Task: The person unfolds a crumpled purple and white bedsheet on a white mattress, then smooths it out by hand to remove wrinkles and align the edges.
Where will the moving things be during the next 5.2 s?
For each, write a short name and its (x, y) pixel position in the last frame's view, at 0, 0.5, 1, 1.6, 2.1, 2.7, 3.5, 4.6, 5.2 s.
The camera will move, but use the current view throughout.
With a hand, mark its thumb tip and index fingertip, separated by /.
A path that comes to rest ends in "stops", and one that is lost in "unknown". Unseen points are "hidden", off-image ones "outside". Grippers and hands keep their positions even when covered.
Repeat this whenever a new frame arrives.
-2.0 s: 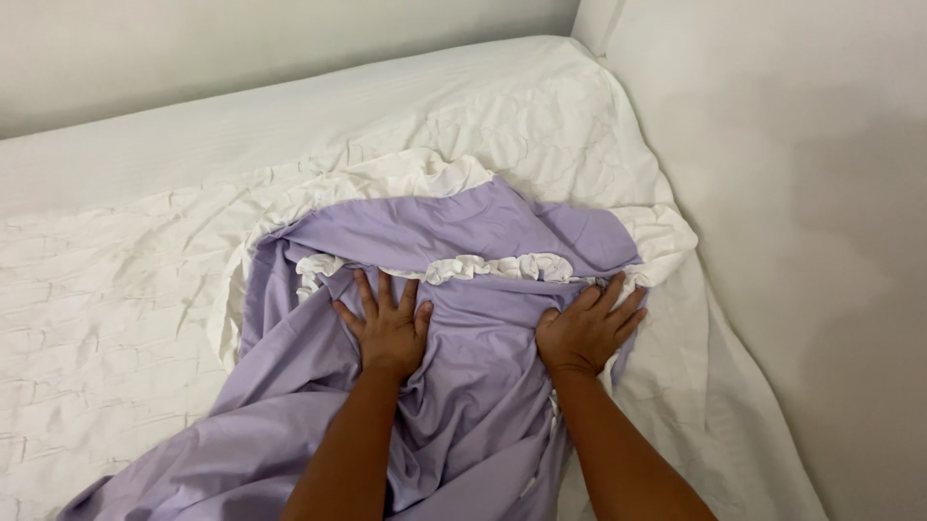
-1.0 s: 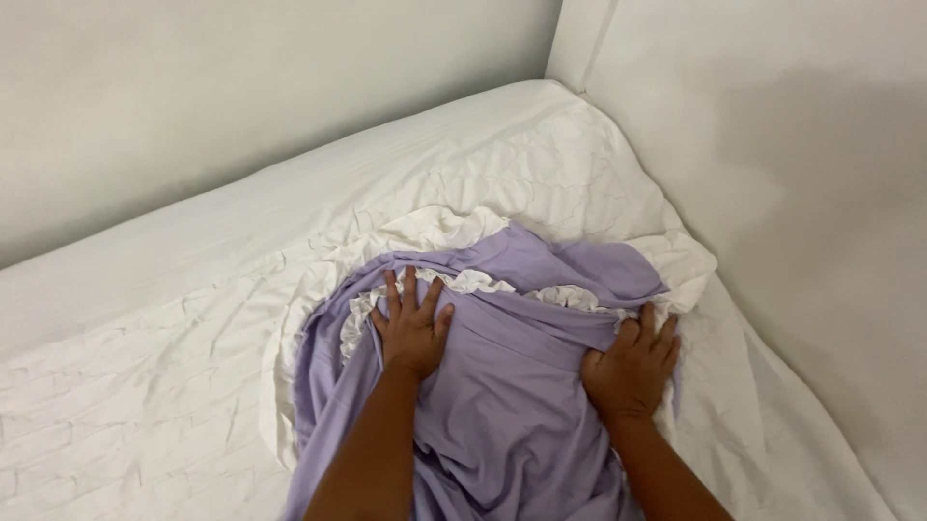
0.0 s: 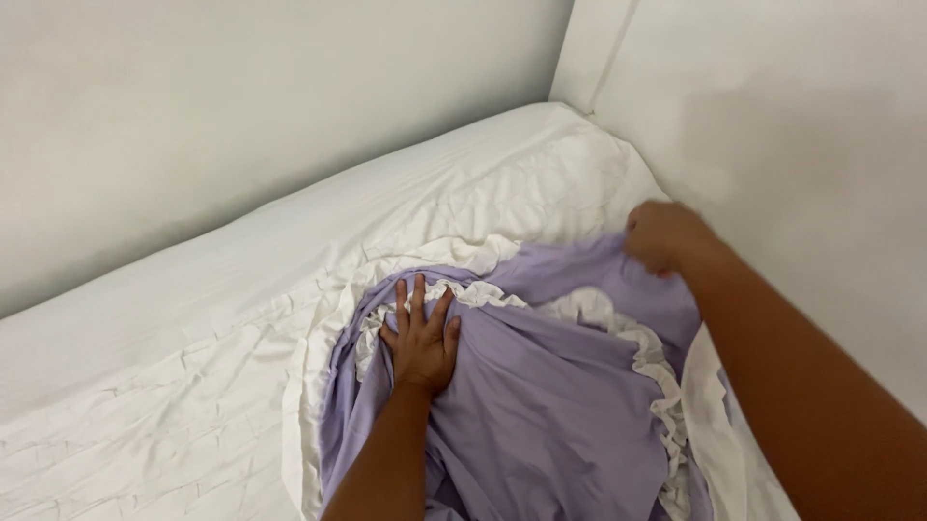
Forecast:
purple bedsheet with white ruffles: (514, 388) (487, 338) (483, 339) (487, 331) (490, 313) (494, 263) (484, 263) (502, 293) (502, 293)
left hand: (458, 322)/(451, 293) (452, 318)/(442, 285) (450, 319)/(442, 287) (407, 245)/(403, 241) (429, 238)/(423, 221) (392, 104)/(380, 102) (494, 211)/(469, 169) (501, 229)/(469, 192) (511, 247)/(479, 215)
right hand: (636, 245)/(632, 243) (582, 264)/(602, 198) (579, 284)/(609, 246) (580, 285)/(611, 245) (576, 286)/(611, 243) (575, 285)/(609, 243) (586, 281)/(618, 240) (599, 288)/(632, 247) (606, 294)/(642, 252)

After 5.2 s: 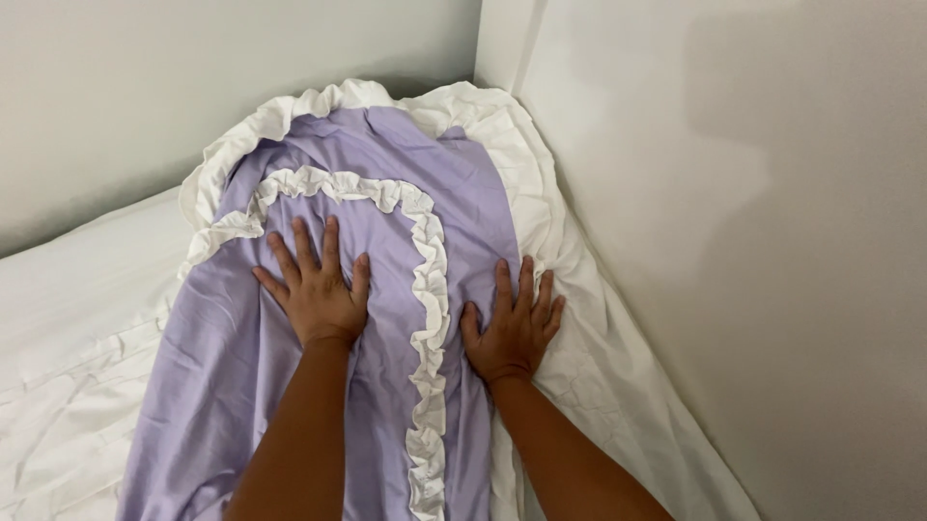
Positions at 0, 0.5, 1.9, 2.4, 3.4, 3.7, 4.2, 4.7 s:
purple bedsheet with white ruffles: (355, 311) (355, 289) (364, 273) (364, 273) (344, 355) (349, 376) (350, 402) (352, 394)
left hand: (362, 257)/(330, 220) (360, 253)/(329, 215) (353, 245)/(320, 210) (358, 249)/(323, 212) (440, 440)/(390, 364) (446, 430)/(392, 360) (450, 430)/(392, 351) (446, 419)/(392, 345)
right hand: (470, 307)/(504, 262) (523, 203)/(583, 181) (474, 333)/(497, 277) (484, 339)/(504, 287) (500, 344)/(518, 293) (504, 351)/(523, 298) (522, 363)/(536, 323) (492, 386)/(500, 375)

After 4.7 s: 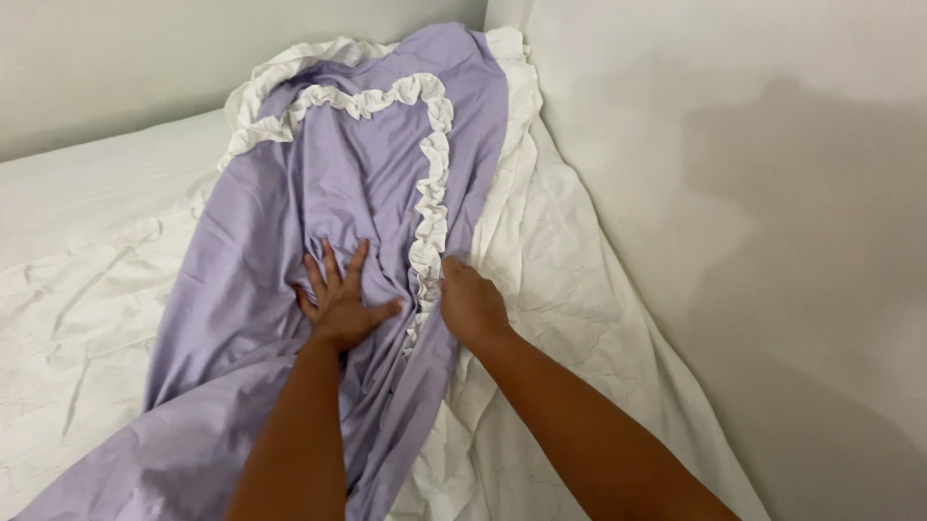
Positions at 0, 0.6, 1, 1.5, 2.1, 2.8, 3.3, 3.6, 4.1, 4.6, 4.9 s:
purple bedsheet with white ruffles: (326, 282) (346, 275) (349, 270) (351, 275) (354, 294) (380, 306) (404, 285) (409, 255) (409, 255) (416, 223) (419, 241)
left hand: (403, 309)/(362, 242) (373, 265)/(344, 230) (375, 262)/(344, 227) (384, 263)/(355, 229) (549, 364)/(531, 299) (642, 273)/(591, 251) (661, 345)/(623, 278) (516, 242)/(511, 235) (481, 262)/(441, 197) (470, 232)/(442, 187) (463, 229)/(442, 188)
right hand: (444, 282)/(453, 276) (589, 243)/(593, 235) (569, 301)/(589, 256) (557, 325)/(588, 281) (574, 340)/(608, 287) (577, 349)/(608, 301) (562, 294)/(586, 248) (581, 334)/(595, 298) (743, 411)/(747, 346) (771, 353)/(751, 294) (556, 177)/(559, 146)

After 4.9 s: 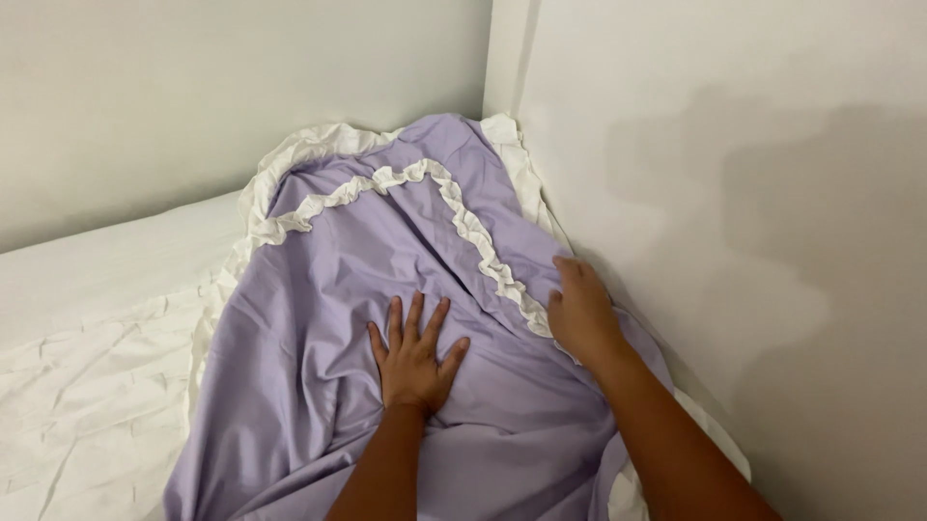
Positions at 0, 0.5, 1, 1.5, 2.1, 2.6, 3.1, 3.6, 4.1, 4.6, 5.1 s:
purple bedsheet with white ruffles: (420, 347) (417, 339) (415, 342) (419, 348) (419, 348) (427, 356) (425, 345) (364, 335) (361, 331) (361, 349) (361, 349)
left hand: (465, 343)/(444, 300) (463, 343)/(442, 301) (460, 343)/(442, 300) (443, 336)/(425, 298) (372, 355)/(384, 322) (244, 381)/(222, 358) (239, 330)/(241, 338) (87, 207)/(73, 187) (236, 311)/(199, 273) (238, 318)/(210, 286) (241, 323)/(214, 290)
right hand: (559, 294)/(560, 263) (567, 235)/(569, 225) (512, 279)/(562, 232) (427, 340)/(446, 293) (436, 343)/(449, 297) (436, 346)/(449, 301) (435, 347)/(449, 302) (437, 344)/(450, 300) stops

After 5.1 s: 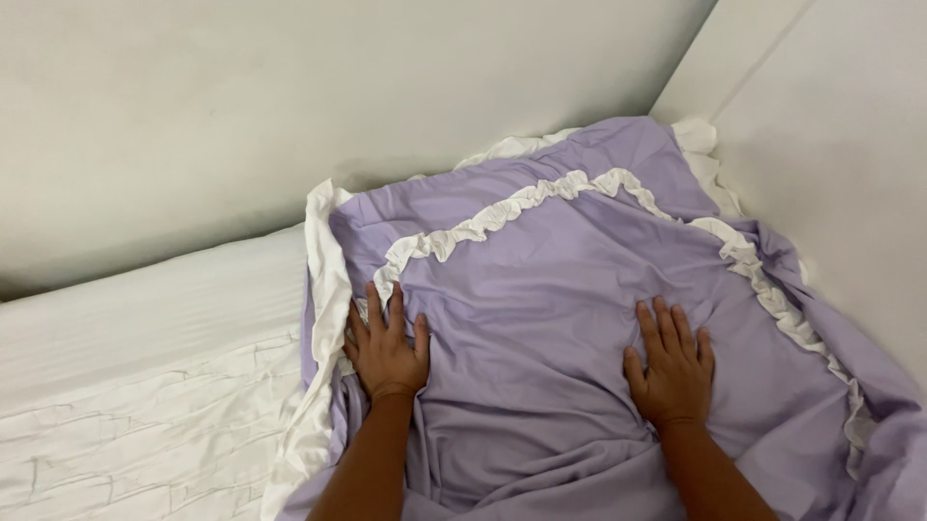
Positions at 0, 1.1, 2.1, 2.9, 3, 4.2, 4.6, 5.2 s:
purple bedsheet with white ruffles: (587, 340) (587, 340) (587, 340) (574, 401) (572, 409) (564, 381) (561, 381) (521, 363)
left hand: (421, 319)/(395, 286) (424, 343)/(397, 301) (438, 393)/(398, 345) (334, 412)/(332, 361) (313, 419)/(301, 359) (286, 357)/(292, 375) (217, 326)/(214, 321) (229, 276)/(222, 241)
right hand: (629, 350)/(643, 303) (632, 354)/(651, 307) (478, 384)/(497, 321) (448, 383)/(459, 334) (449, 383)/(459, 333) (447, 383)/(457, 331) (452, 381)/(463, 331) (453, 378)/(465, 329)

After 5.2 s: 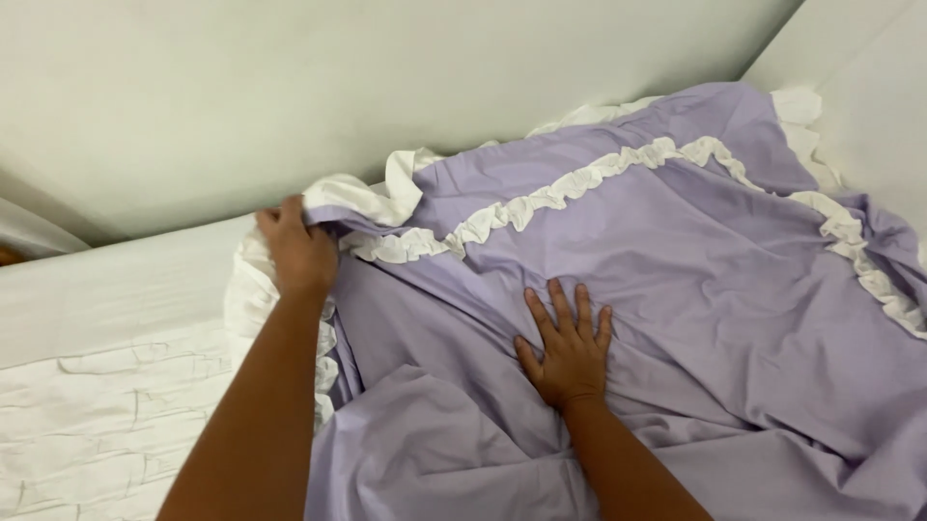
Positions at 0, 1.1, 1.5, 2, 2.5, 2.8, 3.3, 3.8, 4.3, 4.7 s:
purple bedsheet with white ruffles: (601, 318) (582, 282) (584, 279) (585, 277) (583, 275) (600, 306) stops
left hand: (308, 232)/(300, 199) (360, 150)/(355, 147) (412, 195)/(374, 155) (437, 183)/(435, 172) (497, 204)/(476, 155) (431, 321)/(397, 268) (420, 336)/(397, 290) stops
right hand: (517, 339)/(531, 290) (524, 332)/(537, 282) (525, 330)/(536, 280) (526, 329)/(536, 279) (530, 332)/(540, 282) stops

